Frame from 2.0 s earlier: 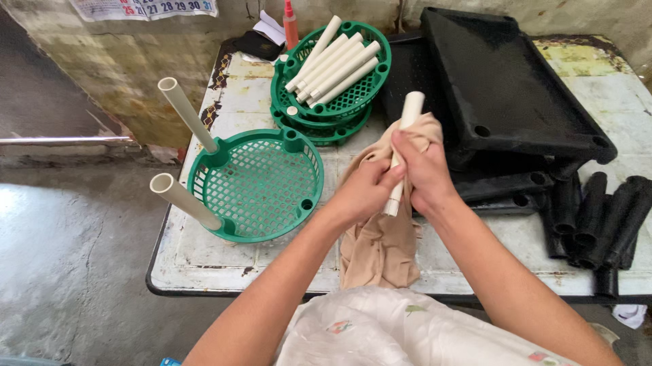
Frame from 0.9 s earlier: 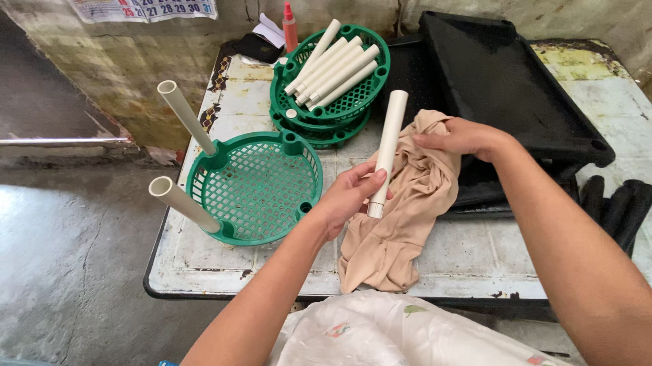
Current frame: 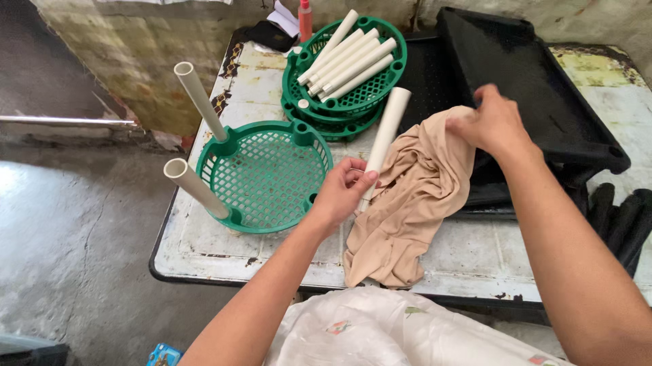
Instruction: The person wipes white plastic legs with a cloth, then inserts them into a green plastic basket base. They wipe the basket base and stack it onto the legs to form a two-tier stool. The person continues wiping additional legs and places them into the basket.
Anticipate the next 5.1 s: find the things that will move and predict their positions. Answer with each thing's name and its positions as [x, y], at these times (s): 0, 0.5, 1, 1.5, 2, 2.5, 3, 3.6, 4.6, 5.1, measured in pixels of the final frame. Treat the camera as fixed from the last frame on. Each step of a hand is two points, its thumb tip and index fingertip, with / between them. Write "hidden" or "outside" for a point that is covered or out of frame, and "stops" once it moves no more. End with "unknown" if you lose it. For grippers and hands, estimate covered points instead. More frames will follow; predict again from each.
white plastic leg: [382, 150] [368, 154] [360, 155] [326, 161] [307, 164] [312, 169] [307, 171] [310, 173] [297, 181] [297, 181]
left hand: [376, 173]/[371, 171] [352, 179]/[355, 174] [300, 204]/[301, 193] [309, 215]/[302, 206] [304, 214]/[301, 205] [303, 215]/[300, 208] [303, 216]/[300, 207] [303, 216]/[300, 208] [288, 224]/[289, 214] [227, 226]/[215, 207]
right hand: [450, 123]/[484, 98] [371, 162]/[363, 161] [346, 166]/[352, 169] [311, 179]/[326, 176] [296, 193]/[298, 187] [293, 186]/[305, 187] [305, 196]/[291, 173] [302, 194]/[302, 180] [359, 161]/[315, 165] [337, 151]/[331, 152]

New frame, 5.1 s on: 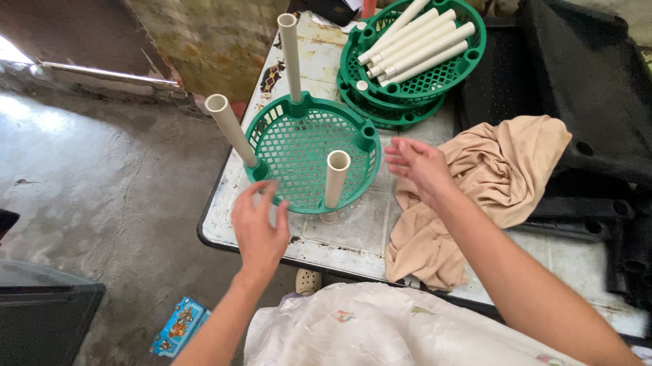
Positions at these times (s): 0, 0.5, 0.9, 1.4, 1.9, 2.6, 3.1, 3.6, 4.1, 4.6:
beige cloth: [477, 188] [477, 188] [477, 188] [477, 188] [477, 188] [477, 188] [477, 188] [477, 188] [477, 188] [504, 194]
white plastic leg: [335, 180] [326, 180] [265, 175] [258, 171] [257, 165] [248, 167] stops
white plastic leg: [426, 63] [426, 63] [426, 63] [426, 63] [426, 63] [426, 63] [431, 57] [438, 97] [440, 153] [476, 155]
left hand: [284, 205]/[274, 184] [275, 196]/[253, 175] [247, 161]/[243, 149] [256, 196]/[260, 190] [259, 192]/[253, 182] [373, 140]/[375, 134] [375, 135]/[377, 129] [412, 139]/[407, 136] [422, 187]/[421, 188] [454, 189]/[454, 190]
right hand: [403, 142]/[393, 141] [377, 153]/[378, 143] [366, 199]/[375, 196] [381, 181]/[381, 176] [381, 189]/[383, 184] [418, 71]/[419, 69] [413, 49]/[417, 64] [422, 122]/[426, 139] [517, 217]/[517, 228] [520, 204]/[495, 187]

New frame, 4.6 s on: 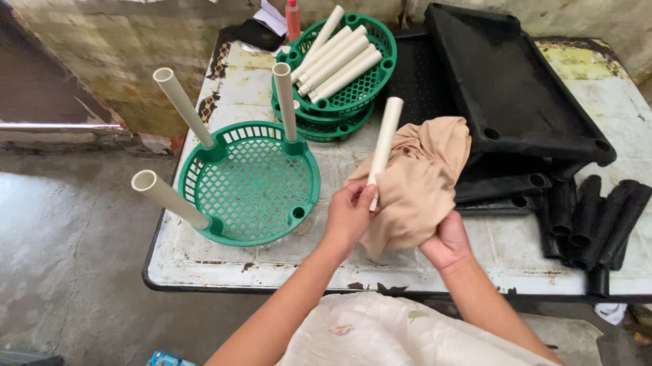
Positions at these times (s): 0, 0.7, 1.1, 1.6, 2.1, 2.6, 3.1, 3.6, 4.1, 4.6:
beige cloth: [418, 183] [403, 173] [407, 164] [419, 164] [419, 172] [414, 170] [399, 177] [399, 184] [401, 187] [401, 190]
white plastic leg: [383, 153] [404, 189] [419, 185] [423, 190] [421, 185] [416, 147] [364, 144] [363, 170] [352, 162] [365, 163]
left hand: [374, 187]/[377, 187] [399, 208]/[400, 219] [360, 172]/[367, 172] [413, 174]/[416, 177] [415, 164]/[443, 194] [391, 153]/[420, 173] [347, 139]/[371, 159] [348, 168]/[374, 178] [335, 161]/[361, 169] [346, 163]/[370, 175]
right hand: [432, 189]/[411, 178] [416, 136]/[410, 137] [443, 110]/[427, 119] [460, 101]/[444, 107] [458, 109]/[444, 117] [452, 107]/[439, 102] [434, 160]/[421, 157] [476, 124]/[465, 119] [450, 181]/[447, 187] [535, 137]/[449, 142]

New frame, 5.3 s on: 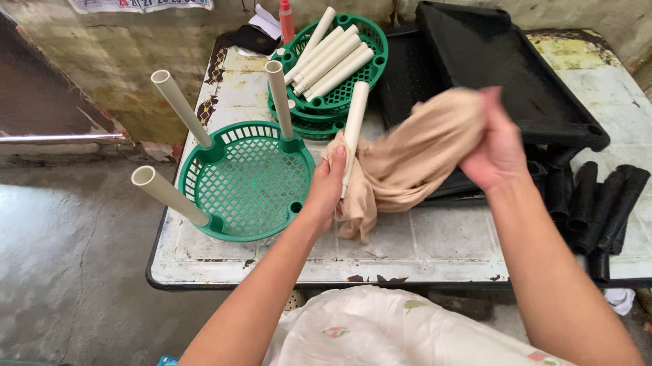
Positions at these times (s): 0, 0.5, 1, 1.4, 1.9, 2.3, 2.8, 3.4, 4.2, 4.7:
beige cloth: [407, 163] [377, 169] [394, 159] [407, 156] [421, 161] [387, 201] [393, 209] [394, 172] [417, 154] [417, 154]
white plastic leg: [351, 139] [378, 128] [412, 142] [417, 159] [392, 132] [376, 131] [380, 134] [406, 154] [420, 157] [429, 160]
left hand: [339, 147]/[353, 153] [364, 147]/[378, 150] [387, 153]/[408, 170] [397, 173]/[378, 174] [394, 145]/[388, 133] [385, 146]/[383, 133] [385, 149]/[385, 134] [402, 160]/[399, 148] [399, 150]/[426, 161] [418, 149]/[433, 178]
right hand: [478, 103]/[446, 108] [403, 156]/[397, 144] [417, 113]/[409, 111] [450, 91]/[437, 87] [463, 105]/[437, 104] [387, 168]/[378, 152] [386, 156]/[381, 160] [407, 128]/[406, 117] [476, 91]/[442, 102] [468, 85]/[453, 100]

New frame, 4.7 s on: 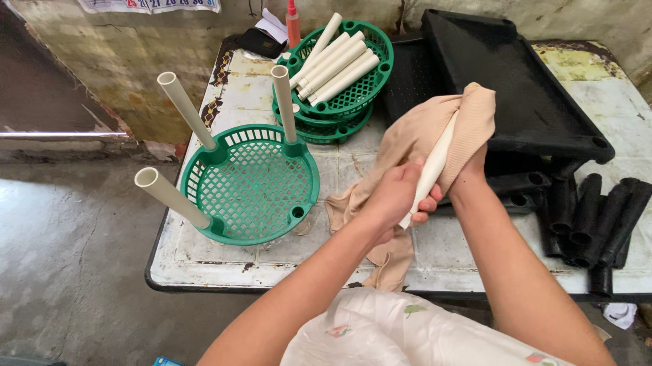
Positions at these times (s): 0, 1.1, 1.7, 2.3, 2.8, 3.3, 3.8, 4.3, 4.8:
beige cloth: [420, 163] [411, 179] stops
white plastic leg: [431, 169] [381, 152] [340, 154] [322, 160] [303, 167] [293, 168] [280, 175] stops
left hand: [420, 157]/[434, 186] [375, 151]/[380, 153] [339, 159]/[343, 154] [284, 199]/[286, 194] [294, 221]/[290, 204] [292, 222]/[288, 204] stops
right hand: [472, 96]/[456, 110] [477, 99]/[445, 107] [359, 171]/[345, 155] [321, 162]/[322, 157] [304, 179]/[307, 165] [296, 187]/[297, 172] [288, 195]/[282, 180] [283, 193]/[284, 179] [289, 201]/[276, 176]

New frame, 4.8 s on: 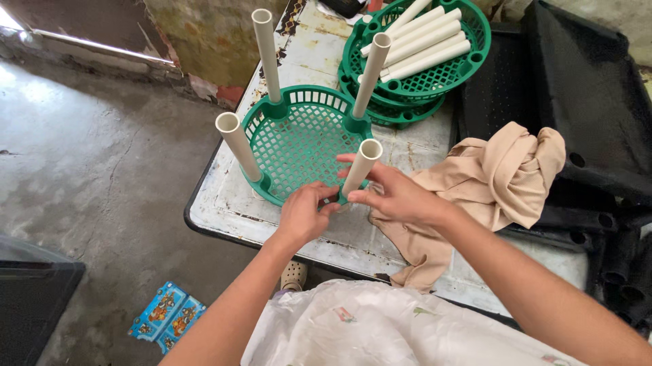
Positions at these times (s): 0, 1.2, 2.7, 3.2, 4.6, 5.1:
white plastic leg: [361, 168] [365, 169] [307, 179] [290, 175] stops
green plastic basket: [421, 47] [421, 47] [421, 47] [421, 47] [430, 42] [493, 2]
bunch of white plastic legs: [417, 40] [417, 40] [417, 40] [417, 40] [417, 40] [451, 26]
left hand: [335, 209]/[338, 192] [339, 210]/[341, 192] [249, 189]/[235, 173] [224, 174]/[210, 162] [419, 127]/[423, 122] [417, 130]/[421, 125]
right hand: [352, 193]/[343, 161] [351, 188]/[350, 169] [349, 182]/[356, 182] [387, 157]/[380, 165] [467, 63]/[459, 77] [480, 36]/[505, 37]

